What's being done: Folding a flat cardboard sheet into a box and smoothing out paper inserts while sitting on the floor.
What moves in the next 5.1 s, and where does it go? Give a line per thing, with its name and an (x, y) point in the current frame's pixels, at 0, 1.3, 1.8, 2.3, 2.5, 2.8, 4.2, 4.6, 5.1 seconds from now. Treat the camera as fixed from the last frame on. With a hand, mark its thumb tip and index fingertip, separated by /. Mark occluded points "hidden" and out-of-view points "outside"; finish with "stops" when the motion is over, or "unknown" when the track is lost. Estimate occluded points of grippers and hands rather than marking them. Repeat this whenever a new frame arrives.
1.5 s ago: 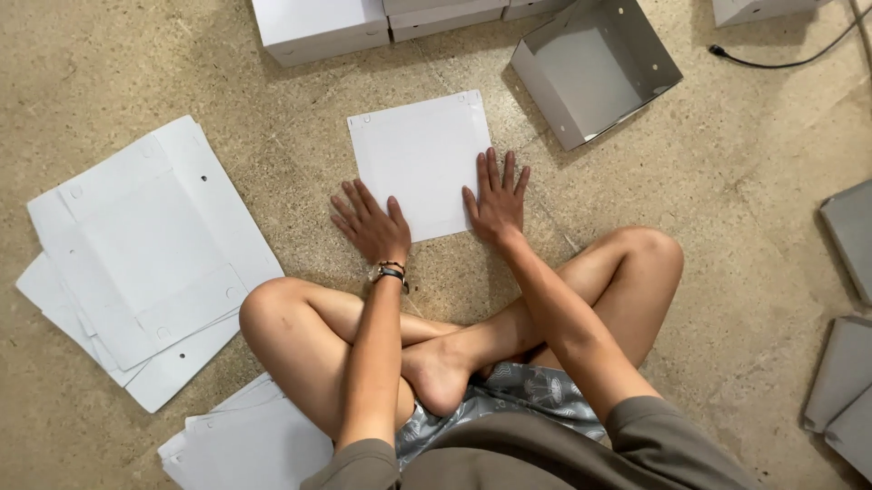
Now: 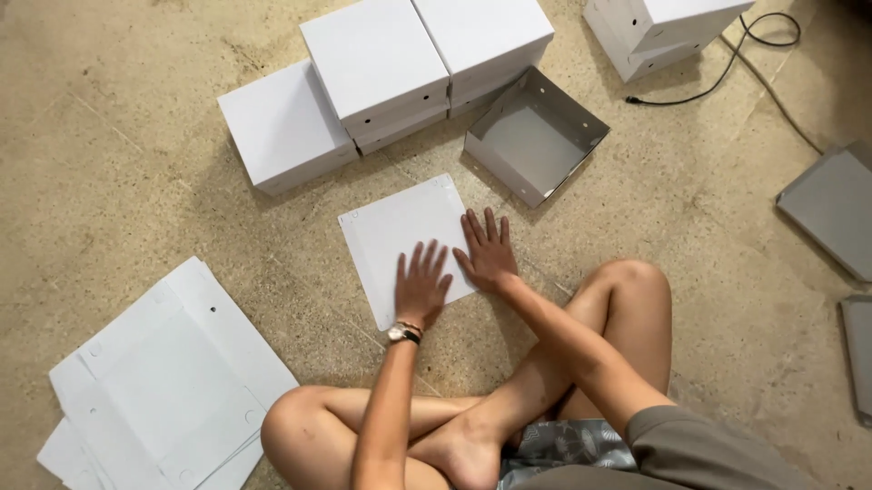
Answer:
square cardboard insert, white on one side and grey on the other: (411, 250) (434, 273) (432, 279) (440, 283) (432, 269) (425, 268) (418, 262) stops
left hand: (452, 275)/(445, 247) (417, 312)/(368, 296) (373, 296)/(368, 296) (366, 302)/(367, 304) (368, 315)/(373, 299) (401, 302)/(374, 275) (424, 295)/(395, 269) stops
right hand: (450, 251)/(460, 219) (474, 284)/(492, 256) (475, 254)/(488, 244) (489, 253)/(485, 243) (498, 257)/(478, 248) (459, 272)/(459, 243) (429, 232)/(444, 195) (438, 256)/(453, 221) (423, 222)/(437, 187)

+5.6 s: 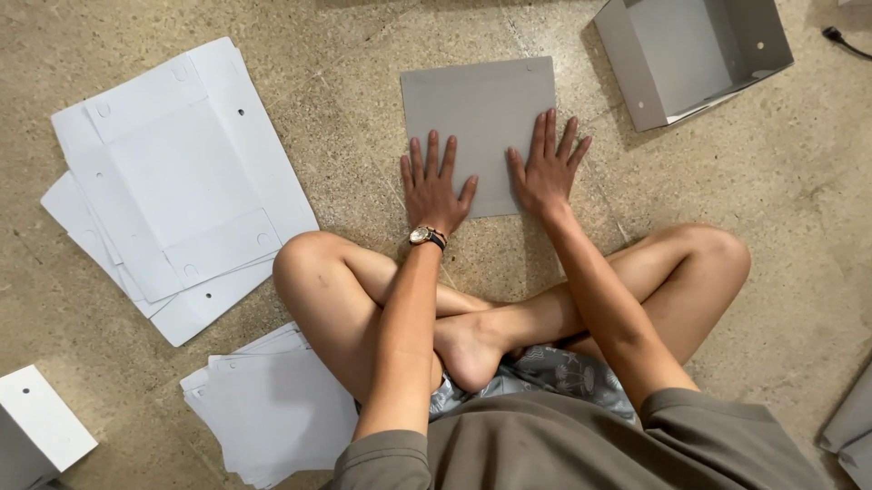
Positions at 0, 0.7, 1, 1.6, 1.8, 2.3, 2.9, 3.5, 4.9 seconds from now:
left hand: (475, 177)/(452, 136) (477, 178)/(452, 138) (481, 176)/(456, 138) (460, 146)/(423, 118) (440, 93)/(401, 62) (469, 197)/(431, 165) (452, 102)/(411, 67) (461, 161)/(420, 134) (457, 176)/(419, 144)
right hand: (510, 147)/(543, 112) (511, 156)/(542, 124) (512, 91)/(545, 56) (507, 164)/(536, 126) (506, 161)/(537, 123) (509, 160)/(540, 121) (508, 160)/(539, 121) (505, 167)/(537, 124) (449, 106)/(454, 59)

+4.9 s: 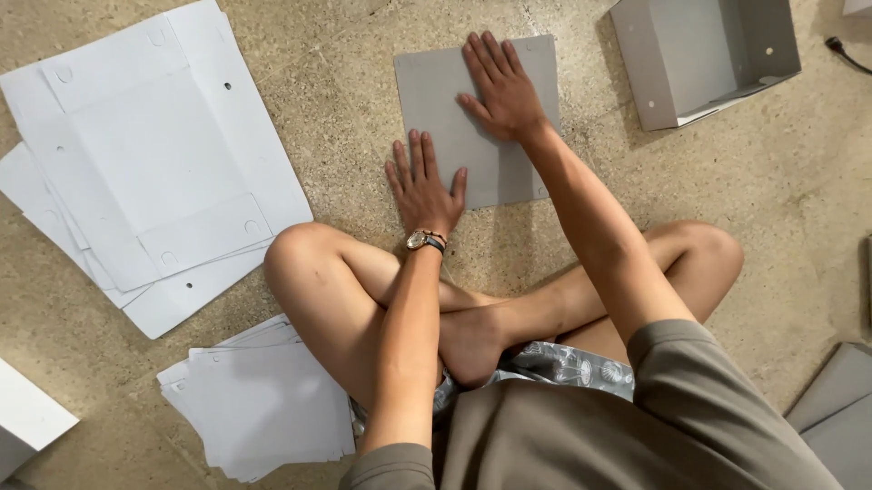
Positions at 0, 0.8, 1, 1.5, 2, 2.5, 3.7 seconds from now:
left hand: (463, 169)/(424, 134) (510, 69)/(493, 24) (506, 105)/(492, 60) (469, 152)/(445, 111) (451, 146)/(439, 109) (454, 148)/(441, 111) (489, 103)/(458, 71)
right hand: (459, 94)/(466, 44) (523, 154)/(531, 106) (522, 154)/(532, 106) (503, 135)/(515, 87) (457, 132)/(469, 89) (476, 124)/(494, 83) (507, 143)/(534, 106)

